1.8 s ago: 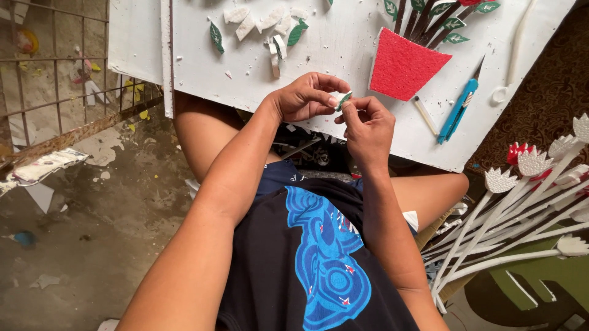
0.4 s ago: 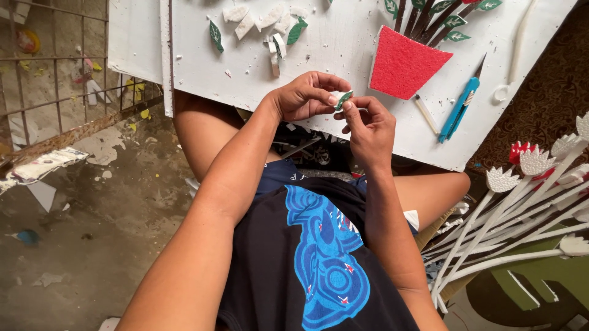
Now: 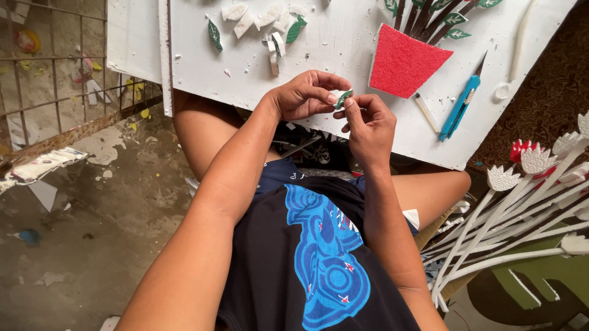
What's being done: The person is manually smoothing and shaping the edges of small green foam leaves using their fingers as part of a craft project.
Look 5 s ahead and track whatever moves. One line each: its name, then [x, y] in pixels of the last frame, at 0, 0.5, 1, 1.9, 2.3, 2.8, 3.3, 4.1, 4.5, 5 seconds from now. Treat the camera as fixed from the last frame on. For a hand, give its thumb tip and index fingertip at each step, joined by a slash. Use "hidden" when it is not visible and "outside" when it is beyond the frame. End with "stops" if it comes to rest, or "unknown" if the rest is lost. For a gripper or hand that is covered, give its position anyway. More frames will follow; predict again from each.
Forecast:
green foam leaf: [343, 99] [343, 99] [342, 101] [340, 101] [341, 100] [341, 99] [343, 93] [338, 94] [341, 69] [345, 70]
left hand: [333, 99]/[346, 86] [333, 99]/[348, 86] [332, 100]/[347, 87] [332, 101]/[346, 89] [332, 101]/[346, 89] [333, 100]/[346, 87] [335, 95]/[351, 77] [333, 95]/[342, 76] [336, 68]/[339, 49] [321, 99]/[327, 86]
right hand: [349, 99]/[345, 105] [356, 101]/[355, 106] [350, 99]/[348, 106] [349, 99]/[348, 106] [348, 101]/[346, 109] [352, 103]/[349, 107] [355, 114]/[353, 120] [365, 113]/[365, 117] stops

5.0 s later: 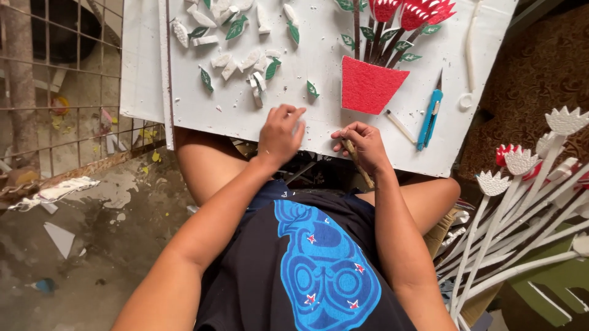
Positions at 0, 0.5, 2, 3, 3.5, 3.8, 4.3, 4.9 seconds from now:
green foam leaf: [272, 69] [272, 69] [288, 106] [340, 120] [317, 102] [284, 99] [297, 113] [300, 113]
red foam flowerpot with flowers: [371, 85] [371, 85] [371, 85] [366, 102] stops
wooden stick tool: [356, 160] [357, 162] [358, 166] [371, 163] hidden hidden hidden hidden
left hand: [301, 121]/[305, 111] [269, 81]/[264, 71] [288, 111]/[288, 104] [339, 126]/[340, 121] [318, 110]/[312, 104] [286, 107]/[283, 101] [298, 122]/[301, 104] [296, 115]/[301, 95]
right hand: [343, 132]/[344, 136] [346, 131]/[346, 134] [347, 136]/[348, 139] [380, 133]/[378, 137] [342, 142]/[339, 143] [329, 133]/[327, 134] [316, 118]/[314, 121] [315, 120]/[314, 125]

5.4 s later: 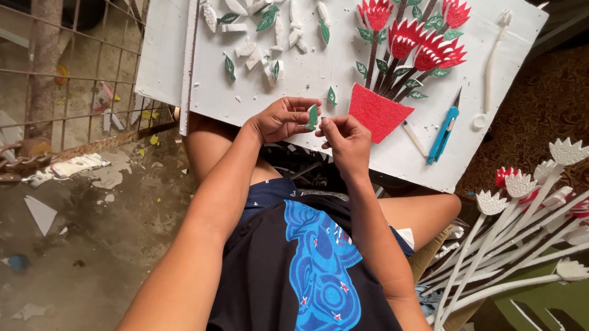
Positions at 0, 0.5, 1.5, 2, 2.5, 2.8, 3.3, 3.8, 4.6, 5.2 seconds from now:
right hand: [324, 120]/[324, 125] [319, 112]/[318, 116] [324, 120]/[322, 119] [316, 114]/[314, 118] stops

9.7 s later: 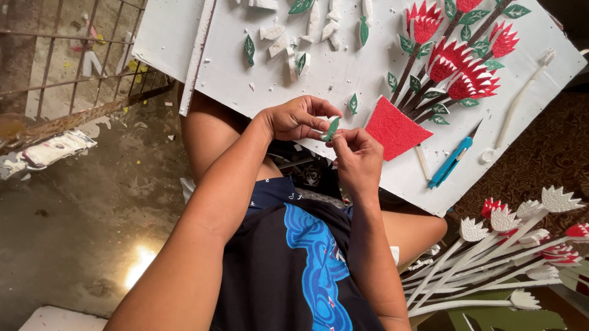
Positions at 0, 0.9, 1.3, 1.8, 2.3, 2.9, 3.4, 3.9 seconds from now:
left hand: [326, 127]/[338, 115] [326, 127]/[337, 117] [325, 127]/[337, 117] [325, 127]/[337, 115] [326, 126]/[337, 112] [326, 124]/[333, 117] [327, 123]/[344, 105] [327, 123]/[340, 108]
right hand: [337, 140]/[333, 141] [344, 129]/[340, 132] [341, 128]/[339, 132] [336, 137]/[334, 141] [349, 138]/[345, 141] [355, 129]/[354, 134] [348, 127]/[347, 132] [345, 124]/[343, 131]

